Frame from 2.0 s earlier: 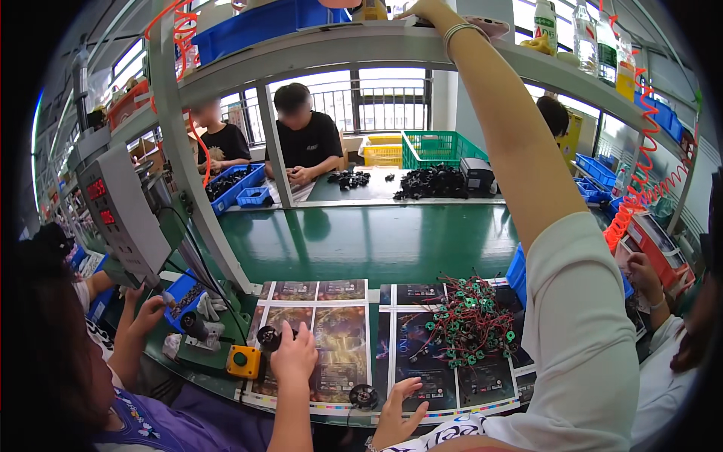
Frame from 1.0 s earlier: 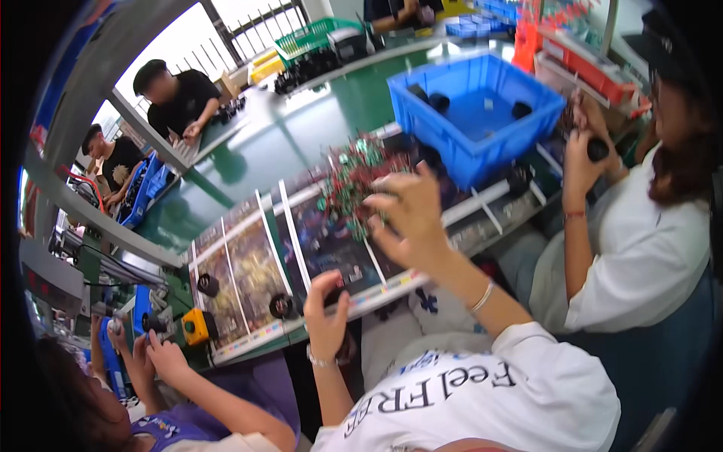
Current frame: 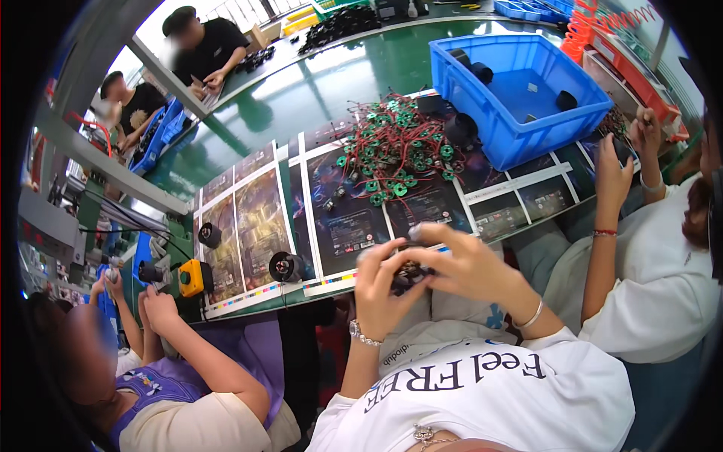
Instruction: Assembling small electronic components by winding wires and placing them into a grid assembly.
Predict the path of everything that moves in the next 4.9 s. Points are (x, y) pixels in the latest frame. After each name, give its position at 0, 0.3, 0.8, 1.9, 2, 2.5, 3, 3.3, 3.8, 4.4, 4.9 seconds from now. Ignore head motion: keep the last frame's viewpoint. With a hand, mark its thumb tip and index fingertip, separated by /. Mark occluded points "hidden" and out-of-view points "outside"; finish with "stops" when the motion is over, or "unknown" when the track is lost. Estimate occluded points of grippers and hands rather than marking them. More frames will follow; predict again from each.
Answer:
black round fan housing: (409, 272) (318, 264) (279, 244) stops
black round fan housing: (461, 129) (461, 129) (475, 136) (451, 172) (395, 251) (366, 259) (371, 262) (374, 262) (383, 263) (419, 291) (412, 279)
small motor stator with red wire: hidden hidden hidden hidden hidden (446, 164) (445, 163) (454, 167) (489, 181) hidden hidden
left hand: (423, 277)/(408, 248) (335, 275)/(317, 258) (376, 270)/(360, 246) (405, 280)/(376, 247) (405, 282)/(372, 247) (391, 272)/(366, 231) (386, 278)/(373, 235) (388, 278)/(374, 235) (397, 282)/(378, 239) (428, 315)/(429, 271) (432, 301)/(410, 252)
right hand: (431, 279)/(416, 254) (485, 155)/(483, 136) (479, 160)/(478, 144) (460, 208)/(454, 200) (421, 264)/(413, 260) (463, 181)/(460, 163) (457, 178)/(457, 173) (466, 178)/(468, 175) (495, 196)/(497, 174) (437, 279)/(427, 260) (449, 265)/(448, 254)

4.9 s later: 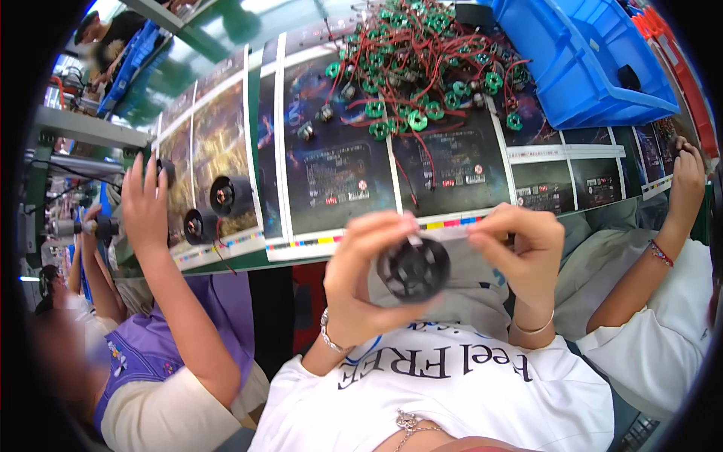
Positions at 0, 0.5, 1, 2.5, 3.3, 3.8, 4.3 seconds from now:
black round fan housing: (413, 268) (395, 252) (408, 256) (471, 299) (448, 233) (245, 203) (177, 173)
small motor stator with red wire: hidden hidden hidden hidden hidden (510, 116) (548, 168)
left hand: (435, 291)/(415, 225) (420, 272)/(396, 222) (402, 267)/(416, 235) (494, 279)/(490, 266) (438, 264)/(452, 232) (265, 218)/(234, 197) (476, 30)/(483, 2)
right hand: (466, 245)/(467, 231) (442, 287)/(447, 287) (431, 283)/(434, 271) (455, 300)/(457, 275) (454, 253)/(457, 238) (506, 151)/(503, 127) (526, 161)/(527, 149)

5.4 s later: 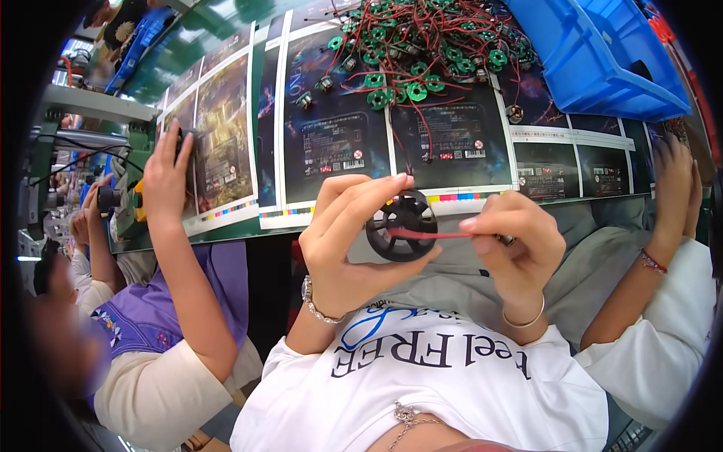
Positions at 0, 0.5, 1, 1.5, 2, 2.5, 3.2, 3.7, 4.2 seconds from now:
black round fan housing: (401, 225) (399, 216) (445, 174) (456, 176) (416, 206) (409, 211) (416, 225) (437, 255) (469, 261)
small motor stator with red wire: (505, 237) (472, 274) (496, 247) (511, 240) (488, 257) (485, 260) (459, 232) hidden hidden
left hand: (419, 242)/(408, 186) (422, 220)/(393, 194) (439, 187)/(450, 180) (455, 194)/(463, 191) (416, 221)/(412, 199) (409, 236)/(418, 196) (409, 253)/(422, 207) (427, 285)/(430, 222) (476, 245)/(477, 218)
right hand: (462, 242)/(460, 225) (438, 260)/(428, 253) (465, 232)/(461, 226) (480, 223)/(481, 219) (455, 237)/(452, 229) (457, 245)/(452, 235) (440, 239)/(435, 227) (451, 276)/(449, 248) (451, 257)/(447, 224)

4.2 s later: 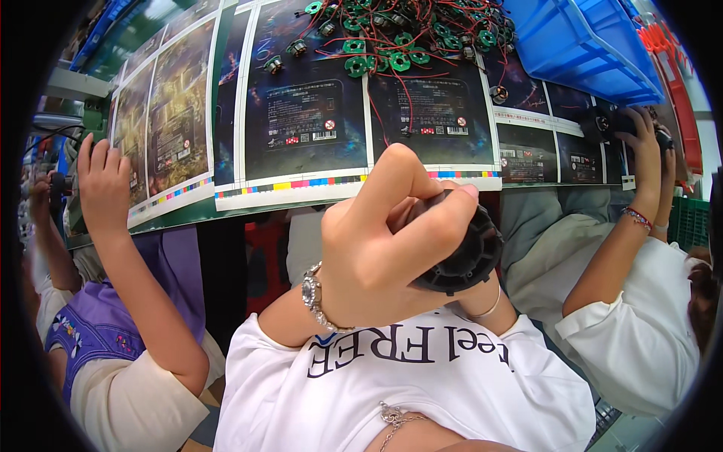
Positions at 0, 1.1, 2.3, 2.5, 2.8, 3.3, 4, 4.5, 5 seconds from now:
black round fan housing: (458, 243) (153, 154) (126, 152) stops
black round fan housing: (599, 122) (596, 126) (156, 158) stops
left hand: (463, 225)/(474, 195) (161, 168)/(122, 157) (192, 144)/(153, 130) (299, 135)/(256, 87) (338, 143)/(310, 87) (345, 147)/(331, 95) unknown
right hand: (432, 238)/(426, 203) (581, 145)/(595, 136) (472, 170)/(475, 111) (604, 41)/(613, 9) (610, 38)/(620, 40) (576, 36)/(582, 36) (557, 51)/(537, 29) (553, 43)/(544, 17) (536, 31)/(523, 16)

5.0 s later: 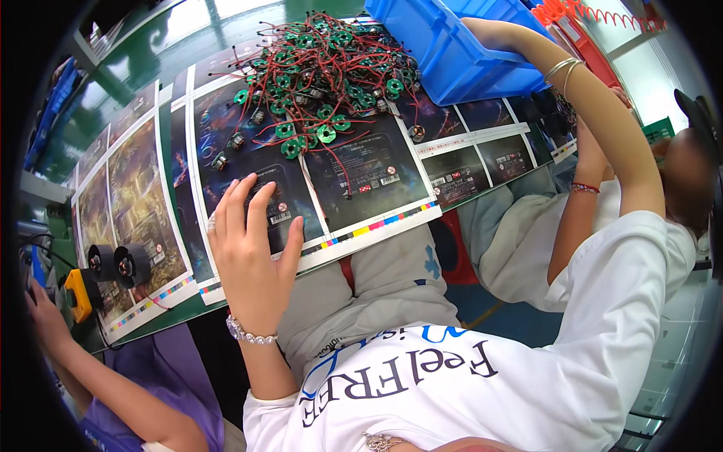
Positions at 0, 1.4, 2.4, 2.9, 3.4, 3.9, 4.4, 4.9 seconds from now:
black round fan housing: hidden (295, 217) (299, 261) (281, 244) (279, 263) (329, 247) (321, 249) (324, 255)
black round fan housing: hidden (298, 167) (287, 190) stops
black round fan housing: hidden hidden (440, 154) (449, 149) (459, 143) stops
small motor stator with red wire: (417, 133) (417, 133) (417, 133) (420, 132) (475, 136) (430, 230) (443, 234) (451, 241)
left hand: (292, 224)/(272, 190) (330, 214)/(317, 171) (329, 257)/(293, 241) (312, 241)/(268, 225) (316, 269)/(267, 235) (343, 262)/(310, 216) (342, 275)/(304, 219) (343, 281)/(305, 221)
right hand: (438, 54)/(423, 44) (454, 51)/(435, 36) (432, 175)/(433, 132) (415, 135)/(430, 128) (467, 148)/(472, 129) (400, 245)/(402, 228) (406, 245)/(406, 227) (412, 256)/(416, 239)

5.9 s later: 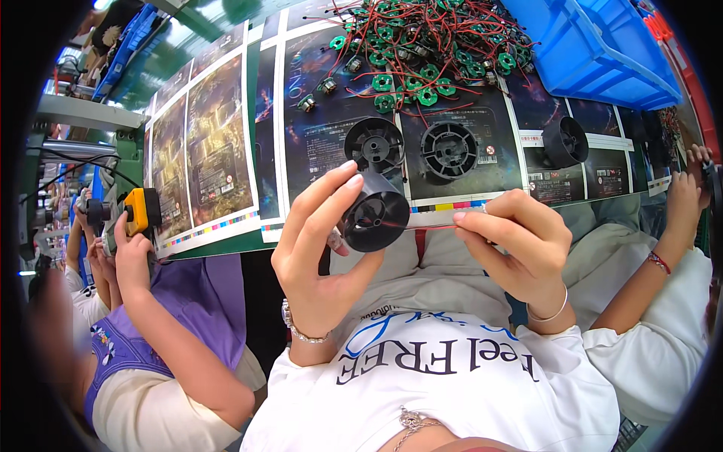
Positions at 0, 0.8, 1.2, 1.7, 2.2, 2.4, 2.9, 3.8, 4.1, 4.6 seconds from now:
black round fan housing: (372, 212) (425, 243) (484, 271) (482, 275) (346, 226) (227, 208) (194, 191) (194, 191) (194, 191) hidden
black round fan housing: (374, 145) (374, 145) (374, 145) (374, 145) (374, 145) (374, 145) (370, 142) (406, 214) (408, 217) (424, 230)
small motor stator with red wire: hidden hidden hidden hidden hidden hidden (382, 28) (483, 245) (487, 243) hidden
left hand: (375, 234)/(362, 181) (423, 268)/(420, 229) (510, 281)/(493, 230) (503, 285)/(494, 240) (364, 232)/(327, 187) (257, 214)/(207, 189) (397, 185)/(369, 123) (417, 232)/(405, 185) (420, 234)/(401, 195) (425, 246)/(433, 207)
right hand: (465, 228)/(460, 219) (452, 262)/(444, 245) (460, 265)/(469, 250) (473, 274)/(484, 254) (370, 265)/(357, 255) (388, 117)/(392, 108) (383, 59)/(384, 45) (437, 264)/(434, 256) (442, 259)/(444, 259) (428, 242)/(426, 234)

